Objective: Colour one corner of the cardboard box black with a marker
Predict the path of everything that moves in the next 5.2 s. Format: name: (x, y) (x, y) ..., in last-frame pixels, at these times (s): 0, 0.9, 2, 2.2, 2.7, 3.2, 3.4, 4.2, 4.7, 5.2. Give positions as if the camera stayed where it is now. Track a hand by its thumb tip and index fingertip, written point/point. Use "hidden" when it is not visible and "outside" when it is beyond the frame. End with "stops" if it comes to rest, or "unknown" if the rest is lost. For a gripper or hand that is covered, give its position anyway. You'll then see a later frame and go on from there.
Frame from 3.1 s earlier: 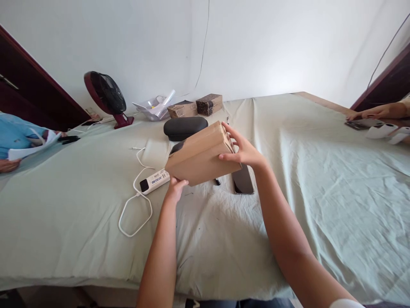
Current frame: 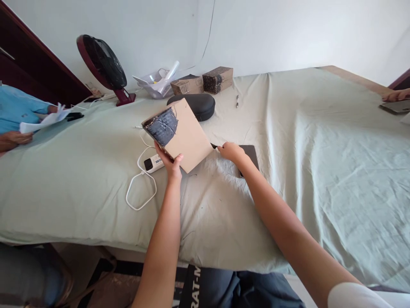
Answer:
cardboard box with black corner: (179, 135) (187, 131) (192, 136) (194, 136) (190, 132) (189, 132) (190, 131) (204, 133) (200, 133) (196, 133)
black marker: (218, 148) (199, 156) (225, 135) (229, 131) (217, 150) (209, 148) (222, 139) (259, 116) (255, 123) (219, 154)
left hand: (182, 154)/(156, 138) (199, 154)/(174, 140) (201, 162)/(169, 139) (204, 163)/(173, 140) (203, 159)/(175, 143) (202, 158)/(176, 143) (202, 159)/(176, 143) (210, 165)/(184, 145) (210, 164)/(181, 144) (209, 162)/(180, 141)
right hand: (216, 148)/(220, 151) (191, 146)/(190, 145) (208, 128)/(213, 130) (213, 122)/(219, 124) (204, 147)/(206, 147) (198, 139)/(200, 138) (204, 130)/(209, 131) (234, 113)/(247, 123) (230, 125)/(240, 131) (208, 148)/(210, 151)

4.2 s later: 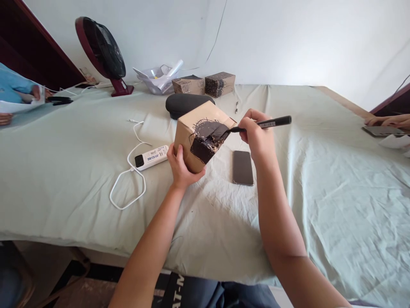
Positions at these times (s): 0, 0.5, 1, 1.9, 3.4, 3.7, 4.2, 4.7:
cardboard box with black corner: (202, 135) (198, 134) (194, 134) (204, 137) (199, 134) (207, 138) (200, 137) (170, 132)
black marker: (261, 124) (257, 130) (219, 158) (254, 127) (252, 127) (285, 119) (314, 116) (300, 115)
left hand: (205, 168)/(180, 145) (205, 167)/(177, 143) (204, 165)/(176, 141) (207, 173)/(181, 144) (207, 168)/(178, 143) (206, 175)/(179, 143) (192, 169)/(168, 140) (189, 158)/(153, 139)
right hand: (235, 118)/(247, 130) (230, 130)/(240, 136) (206, 151)/(208, 154) (228, 120)/(239, 129) (226, 120)/(230, 126) (255, 111)/(262, 120) (287, 104)/(293, 112) (275, 106)/(279, 113)

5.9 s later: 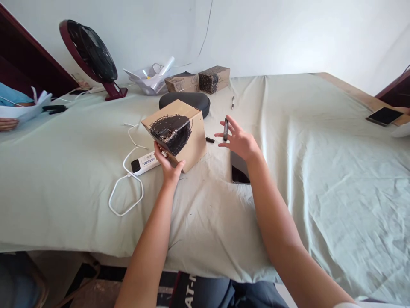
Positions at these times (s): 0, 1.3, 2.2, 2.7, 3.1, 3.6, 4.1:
black marker: (226, 128) (216, 147) (220, 134) (213, 142) (215, 141) (214, 136) (212, 139)
black marker cap: (209, 140) (211, 144) (221, 154) (215, 156) (216, 154) (215, 153) hidden
right hand: (227, 133)/(223, 118) (217, 150)/(213, 145) (217, 122)/(215, 130) (210, 119)/(213, 138) (211, 121)/(215, 136) (214, 125)/(213, 138) (209, 141)/(208, 136)

